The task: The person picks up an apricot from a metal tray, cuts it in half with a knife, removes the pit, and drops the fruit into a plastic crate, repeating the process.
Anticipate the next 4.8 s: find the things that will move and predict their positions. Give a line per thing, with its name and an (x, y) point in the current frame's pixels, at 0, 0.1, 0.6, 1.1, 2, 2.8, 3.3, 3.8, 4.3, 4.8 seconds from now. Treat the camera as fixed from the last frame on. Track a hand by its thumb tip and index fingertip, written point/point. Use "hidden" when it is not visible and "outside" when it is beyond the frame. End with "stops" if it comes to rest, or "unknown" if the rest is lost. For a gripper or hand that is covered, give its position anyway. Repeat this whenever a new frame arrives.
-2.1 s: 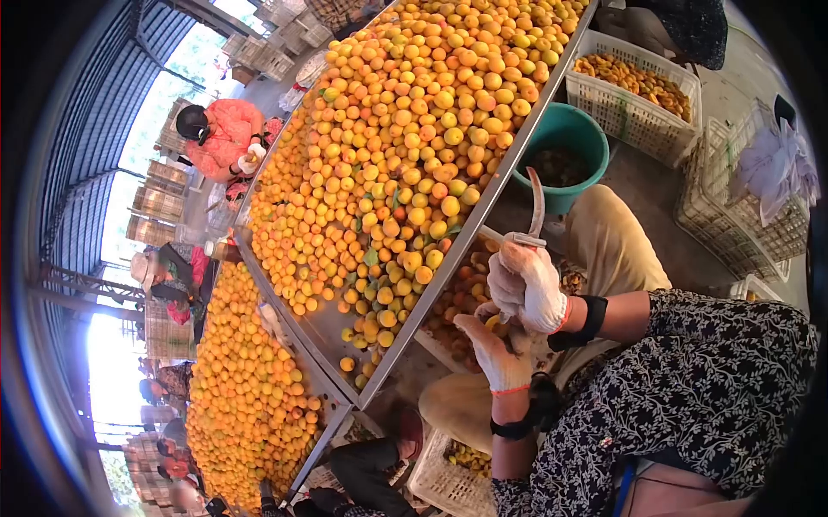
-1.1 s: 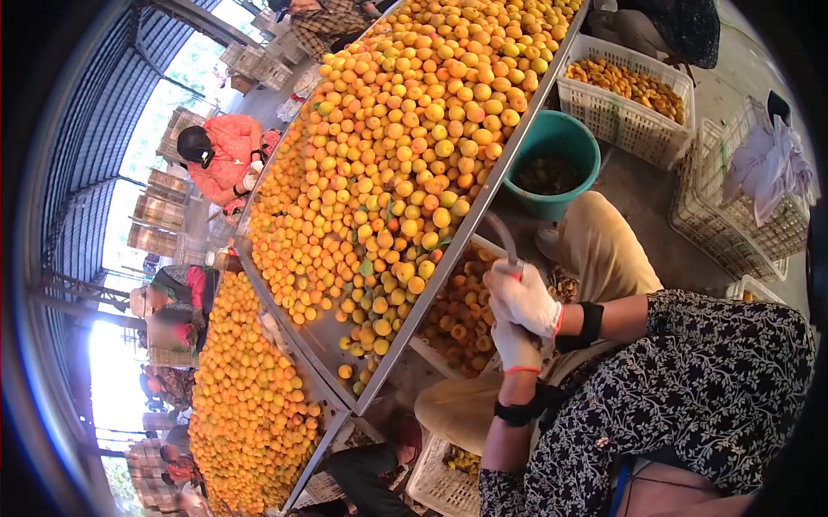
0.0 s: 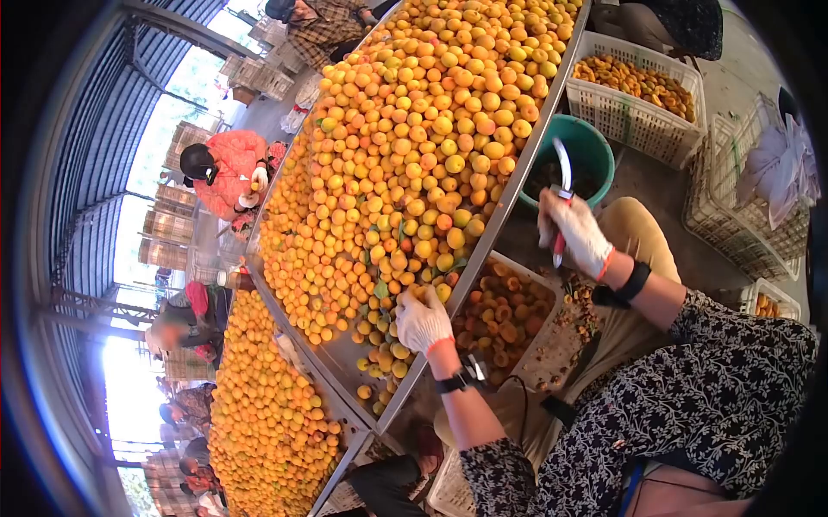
curved knife with red handle: (564, 196) (552, 220) (530, 339) (544, 355) (522, 357) (510, 360) (543, 276) (567, 327) (532, 261) (560, 266)
apricot: hidden (415, 290) (480, 349) (505, 357) (505, 368) (487, 347) (495, 360) (504, 355) (513, 350) (522, 344)
left hand: (426, 290)/(409, 296) (426, 286)/(409, 289) (478, 362)/(463, 331) (514, 361)/(497, 337) (510, 365)/(517, 333) (455, 346)/(496, 349) (473, 360)/(495, 340) (514, 349)/(501, 331) (506, 340)/(523, 338) (495, 342)/(521, 325)
right hand: (547, 195)/(546, 214) (532, 229)/(537, 252) (531, 354)/(527, 341) (544, 370)/(546, 353) (529, 359)/(552, 379) (488, 362)/(506, 374) (511, 285)/(521, 309) (523, 339)/(534, 346) (509, 274)/(522, 299) (528, 271)/(537, 293)

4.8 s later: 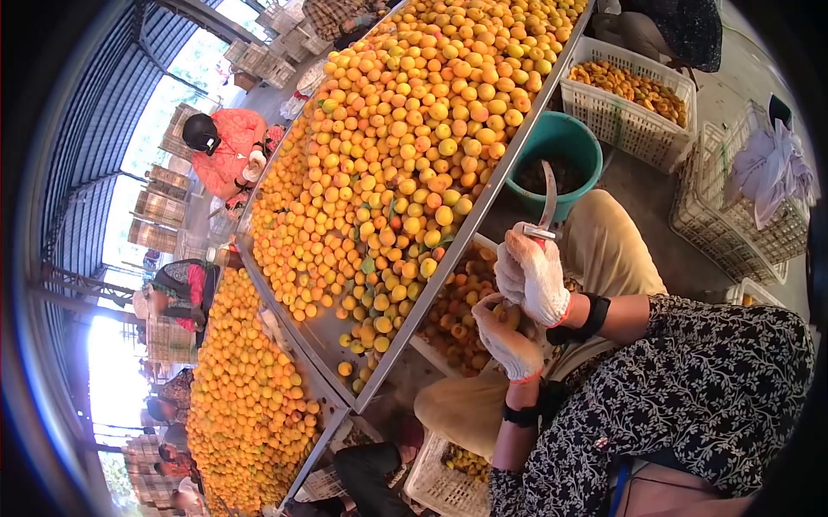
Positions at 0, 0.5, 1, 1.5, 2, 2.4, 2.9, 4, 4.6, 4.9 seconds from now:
curved knife with red handle: (542, 229) (515, 234) (522, 239) (544, 205) (523, 285) (572, 138) (507, 263) (516, 319) (508, 307) (509, 301)
apricot: (505, 313) (506, 305) (507, 298) (508, 291) hidden hidden hidden hidden hidden hidden
apricot: hidden hidden hidden hidden hidden hidden (412, 271) (469, 316) (480, 305) (496, 303)
left hand: (478, 308)/(504, 295) (494, 307)/(510, 305) (495, 293)/(520, 290) (461, 293)/(506, 275) (501, 288)/(520, 280) (433, 296)/(420, 304) (415, 272)/(403, 265) (472, 319)/(459, 300) (475, 304)/(488, 287) (489, 312)/(493, 286)
right hand: (511, 232)/(519, 255) (492, 244)/(502, 265) (500, 248)/(508, 263) (525, 225)/(536, 241) (525, 303)/(523, 290) (556, 153)/(563, 139) (513, 273)/(512, 278) (514, 332)/(517, 328) (507, 318)/(512, 326) (516, 318)/(518, 333)

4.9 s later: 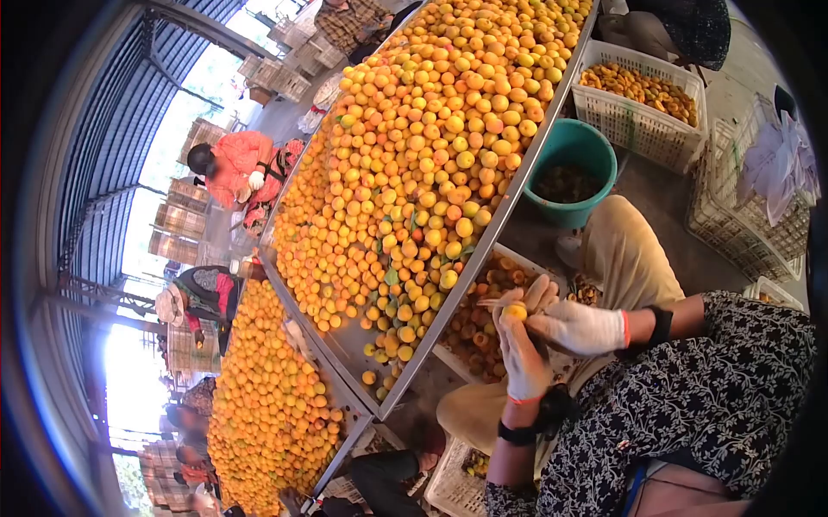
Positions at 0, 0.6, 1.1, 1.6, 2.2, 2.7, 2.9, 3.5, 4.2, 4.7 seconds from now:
curved knife with red handle: (528, 309) (529, 303) (519, 299) (518, 317) (517, 311) (524, 318) (522, 315) (517, 307) (561, 268) (540, 238)
apricot: (515, 311) (516, 308) (502, 307) (495, 318) (499, 311) (504, 318) (501, 316) (514, 321) (527, 327) hidden
left hand: (508, 321)/(512, 295) (515, 309)/(519, 297) (502, 298)/(517, 293) (475, 319)/(498, 300) (489, 308)/(512, 298) (483, 310)/(513, 313) (478, 305)/(513, 310) (455, 324)/(470, 315) (495, 316)/(523, 302) (516, 312)/(528, 312)
right hand: (534, 326)/(537, 340) (538, 318)/(543, 322) (522, 311)/(522, 325) (523, 322)/(512, 334) (522, 314)/(530, 338) (522, 332)/(518, 327) (520, 325)/(539, 346) (510, 317)/(522, 317) (528, 276)/(540, 291) (518, 245)/(536, 266)

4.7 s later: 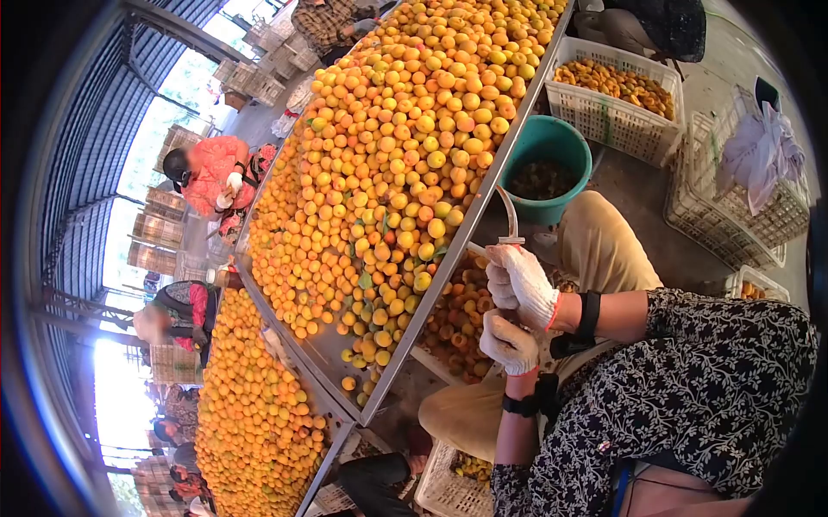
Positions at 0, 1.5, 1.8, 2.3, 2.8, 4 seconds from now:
curved knife with red handle: (512, 238) (529, 208) (523, 253) (544, 172) (539, 208) (497, 299)
left hand: (491, 313)/(503, 312) (504, 268)/(516, 269) (499, 264)/(512, 259) (481, 293)/(472, 295) (476, 312)/(468, 317) (485, 318)/(477, 313)
right hand: (490, 245)/(508, 267) (511, 195)/(528, 210) (510, 269)/(504, 265) (527, 187)/(532, 175) (525, 224)/(524, 213) (492, 314)/(502, 307)

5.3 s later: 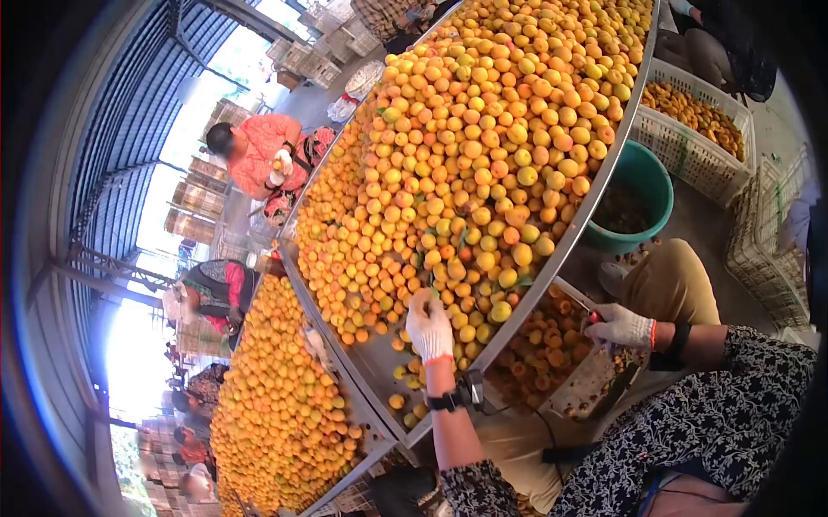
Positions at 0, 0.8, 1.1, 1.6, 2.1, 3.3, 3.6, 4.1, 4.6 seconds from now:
curved knife with red handle: (591, 317) (602, 369) (612, 386) (613, 381) (608, 386) (612, 357) (603, 358) (600, 363) (587, 362)
apricot: (426, 305) (555, 381) (571, 389) (582, 387) (583, 387) (593, 361) (587, 368) (583, 362) (571, 358)
left hand: (436, 298)/(430, 293) (547, 392)/(541, 367) (573, 399)/(561, 372) (576, 399)/(573, 364) (582, 396)/(575, 365) (595, 361)/(595, 340) (596, 364)/(592, 345) (580, 364)/(585, 337) (566, 363)/(574, 343)
right hand: (587, 332)/(589, 335) (609, 379)/(599, 376) (616, 400)/(609, 391) (620, 394)/(613, 388) (609, 405)/(607, 392) (617, 365)/(628, 393) (607, 376)/(602, 377) (605, 374)/(601, 391) (587, 378)/(595, 360)

